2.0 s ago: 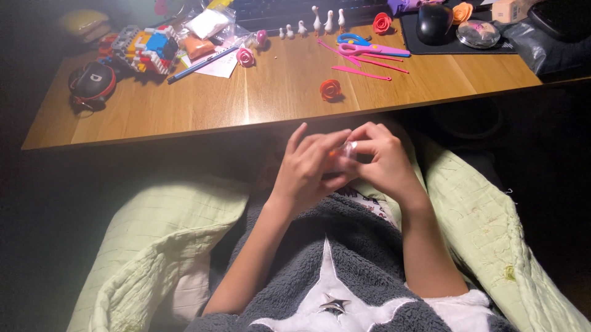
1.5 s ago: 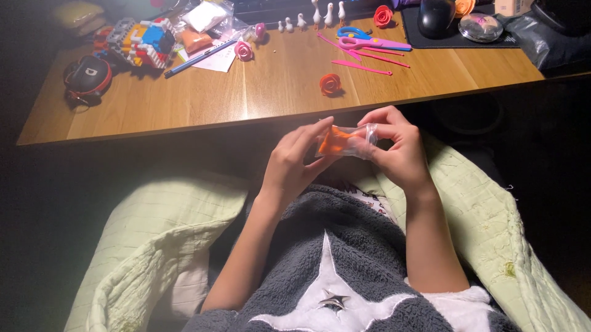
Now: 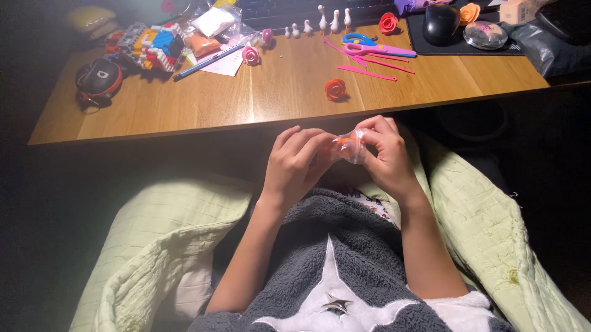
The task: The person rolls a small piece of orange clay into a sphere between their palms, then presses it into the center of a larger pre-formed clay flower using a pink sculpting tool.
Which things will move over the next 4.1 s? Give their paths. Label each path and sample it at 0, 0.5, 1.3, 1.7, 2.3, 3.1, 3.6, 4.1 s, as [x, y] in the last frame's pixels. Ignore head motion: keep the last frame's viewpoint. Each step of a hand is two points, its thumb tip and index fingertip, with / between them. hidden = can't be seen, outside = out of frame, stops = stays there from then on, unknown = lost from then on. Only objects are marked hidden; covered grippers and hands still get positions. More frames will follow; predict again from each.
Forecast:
clear plastic bag of orange clay: [346, 146] [337, 135] [186, 83] stops
small piece of orange clay: hidden [371, 128] [338, 139] [355, 135] [346, 143] stops
left hand: [334, 155]/[335, 137] [322, 147]/[320, 129] [196, 97]/[162, 67] [353, 147]/[350, 122] [342, 141]/[342, 122] [337, 141]/[329, 120] [340, 142]/[333, 133] [347, 146]/[332, 123]
right hand: [344, 146]/[350, 148] [377, 124]/[366, 133] [339, 146]/[332, 121] [350, 139]/[343, 137] [356, 137]/[348, 137] [344, 148]/[352, 122] [341, 146]/[346, 128] [349, 143]/[342, 134]

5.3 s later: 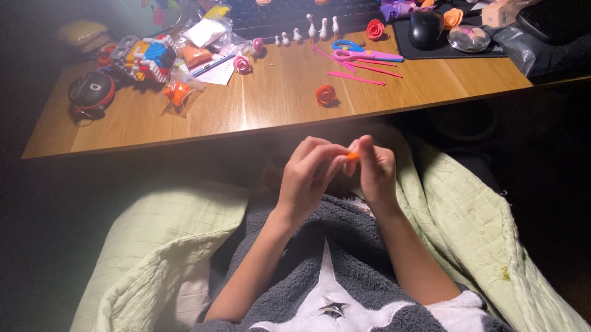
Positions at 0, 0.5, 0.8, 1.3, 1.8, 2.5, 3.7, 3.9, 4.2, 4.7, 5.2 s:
small piece of orange clay: [353, 156] [339, 147] [341, 147] [392, 121] [339, 167] [338, 141] [331, 144] [333, 151] [333, 156] hidden hidden
left hand: [346, 160]/[348, 149] [333, 152]/[339, 141] [337, 153]/[341, 140] [313, 141]/[324, 155] [319, 146]/[315, 180] [310, 140]/[314, 127] [330, 149]/[332, 128] [331, 154]/[333, 135] [338, 161]/[341, 147] [330, 162]/[334, 149] [331, 161]/[335, 150]
right hand: [366, 135]/[349, 174] [341, 146]/[338, 159] [339, 151]/[339, 149] [398, 122]/[393, 122] [348, 147]/[340, 195] [341, 143]/[328, 123] [335, 144]/[337, 118] [335, 147]/[336, 126] [339, 149]/[340, 141] [334, 151]/[325, 162] [336, 150]/[325, 169]

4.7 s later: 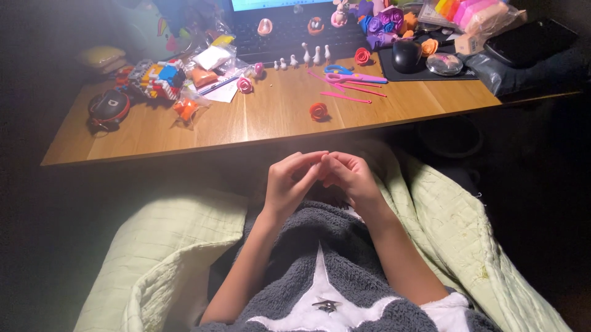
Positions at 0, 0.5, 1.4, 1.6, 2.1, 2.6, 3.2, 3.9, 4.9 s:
small piece of orange clay: hidden hidden hidden [331, 150] [334, 159] [337, 170] [327, 153] [305, 159] [309, 144]
left hand: [321, 164]/[324, 153] [322, 164]/[325, 154] [310, 159]/[323, 134] [303, 157]/[316, 130] [309, 153]/[318, 145] [321, 158]/[330, 154] [318, 157]/[321, 137] [301, 151]/[304, 161] [304, 145]/[309, 139]
right hand: [325, 156]/[317, 167] [327, 155]/[317, 172] [333, 149]/[321, 154] [331, 151]/[318, 144] [337, 149]/[333, 151] [336, 151]/[341, 184] [324, 157]/[322, 152] [347, 150]/[341, 137] [333, 143]/[332, 134]

